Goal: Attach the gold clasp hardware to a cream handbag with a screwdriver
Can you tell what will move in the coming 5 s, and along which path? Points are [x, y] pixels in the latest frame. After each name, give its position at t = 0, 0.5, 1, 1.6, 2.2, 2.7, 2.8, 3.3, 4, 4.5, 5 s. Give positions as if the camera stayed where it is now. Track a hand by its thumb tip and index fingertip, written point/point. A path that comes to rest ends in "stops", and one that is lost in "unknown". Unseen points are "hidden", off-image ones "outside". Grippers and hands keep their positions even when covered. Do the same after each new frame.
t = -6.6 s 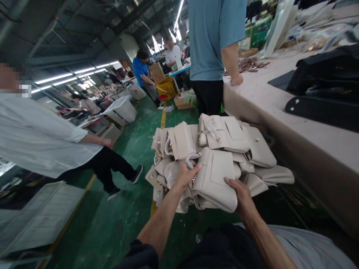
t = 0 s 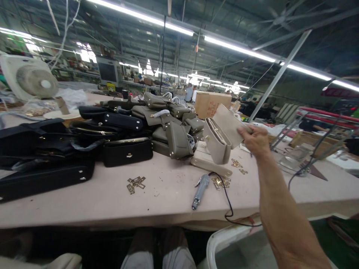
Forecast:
cream handbag: [221, 136] outside outside outside outside outside outside outside outside outside outside
right hand: [237, 131]/[241, 138] [226, 251]/[230, 249] outside outside outside outside outside outside outside [208, 241]/[205, 237] [227, 188]/[227, 184]

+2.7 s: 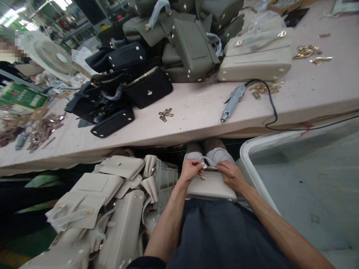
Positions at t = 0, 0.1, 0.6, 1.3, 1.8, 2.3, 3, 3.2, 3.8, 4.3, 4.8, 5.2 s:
cream handbag: [210, 185] [210, 185] [209, 185] [208, 184] [210, 179] [209, 178] [210, 179] [210, 180] [208, 181] [208, 182] [204, 185] [207, 186]
small gold clasp piece: hidden hidden hidden hidden hidden hidden hidden hidden hidden [279, 92] [273, 90] [207, 164]
left hand: [206, 163]/[205, 166] [208, 167]/[206, 165] [205, 170]/[206, 170] [203, 158]/[202, 164] [205, 166]/[203, 165] [205, 167]/[202, 166] [205, 167]/[202, 166] [205, 167]/[202, 167] [205, 167]/[202, 167] [205, 168]/[202, 167] [206, 170]/[202, 169] [207, 172]/[203, 170]
right hand: [221, 169]/[215, 169] [221, 169]/[215, 169] [221, 168]/[214, 167] [220, 167]/[213, 167] [237, 140]/[234, 139] [272, 92]/[274, 88] [274, 93]/[273, 92] [275, 94]/[276, 93] [277, 93]/[278, 90] [283, 94]/[281, 95] [278, 92]/[276, 91] [210, 164]/[207, 163]

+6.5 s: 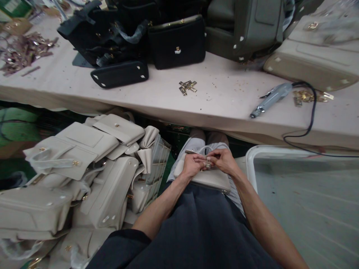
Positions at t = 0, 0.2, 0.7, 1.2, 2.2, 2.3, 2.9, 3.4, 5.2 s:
left hand: [207, 164]/[206, 160] [208, 164]/[206, 160] [208, 162]/[204, 159] [207, 158]/[206, 159] [213, 158]/[214, 160] [214, 158]/[214, 160] [211, 160]/[212, 158] [212, 161]/[211, 159] unknown
right hand: [208, 159]/[206, 159] [208, 160]/[207, 160] [208, 163]/[207, 160] [211, 159]/[209, 161] [211, 152]/[212, 158] [210, 153]/[211, 156] stops

